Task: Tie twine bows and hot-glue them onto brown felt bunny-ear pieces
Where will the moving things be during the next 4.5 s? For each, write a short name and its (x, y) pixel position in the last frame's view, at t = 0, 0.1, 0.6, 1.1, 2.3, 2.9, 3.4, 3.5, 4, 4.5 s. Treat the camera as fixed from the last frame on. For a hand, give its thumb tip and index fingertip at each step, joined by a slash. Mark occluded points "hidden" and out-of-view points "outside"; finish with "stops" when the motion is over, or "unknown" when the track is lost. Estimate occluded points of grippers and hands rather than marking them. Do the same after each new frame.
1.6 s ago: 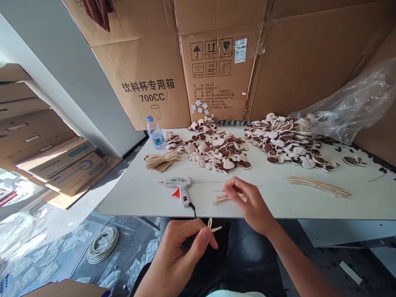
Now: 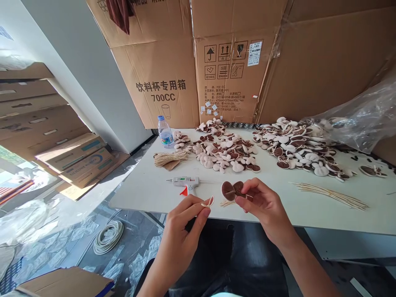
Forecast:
small twine bow: (207, 205) (208, 205) (207, 204) (172, 193) (167, 191) (182, 197) (183, 201) (184, 201) (188, 202) (189, 203)
brown felt bunny-ear piece: (234, 191) (229, 196) (212, 202) (179, 188) (174, 184) (188, 189) (190, 192) (192, 192) stops
white hot glue gun: (189, 184) (189, 184) (189, 184) (193, 190) (250, 180) (245, 207) (238, 210) (238, 210) (240, 209) (241, 209)
left hand: (208, 208)/(212, 222) (208, 207)/(212, 222) (209, 207)/(214, 222) (175, 195)/(184, 208) (170, 194)/(180, 201) (185, 200)/(197, 204) (188, 202)/(200, 208) (189, 203)/(202, 209) (194, 205)/(205, 206) (194, 206)/(206, 206)
right hand: (235, 197)/(244, 197) (234, 198)/(241, 199) (221, 201)/(220, 200) (186, 197)/(193, 199) (224, 203)/(228, 190) (224, 211)/(220, 222) (219, 213)/(232, 239) (218, 213)/(226, 235) stops

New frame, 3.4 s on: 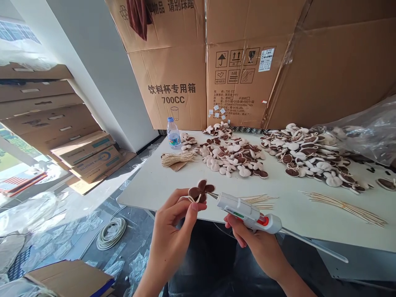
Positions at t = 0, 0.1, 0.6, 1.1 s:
left hand: (199, 201)/(210, 208) (200, 202)/(211, 210) (204, 204)/(215, 207) (205, 206)/(216, 207)
right hand: (228, 215)/(240, 243) (227, 215)/(234, 238) stops

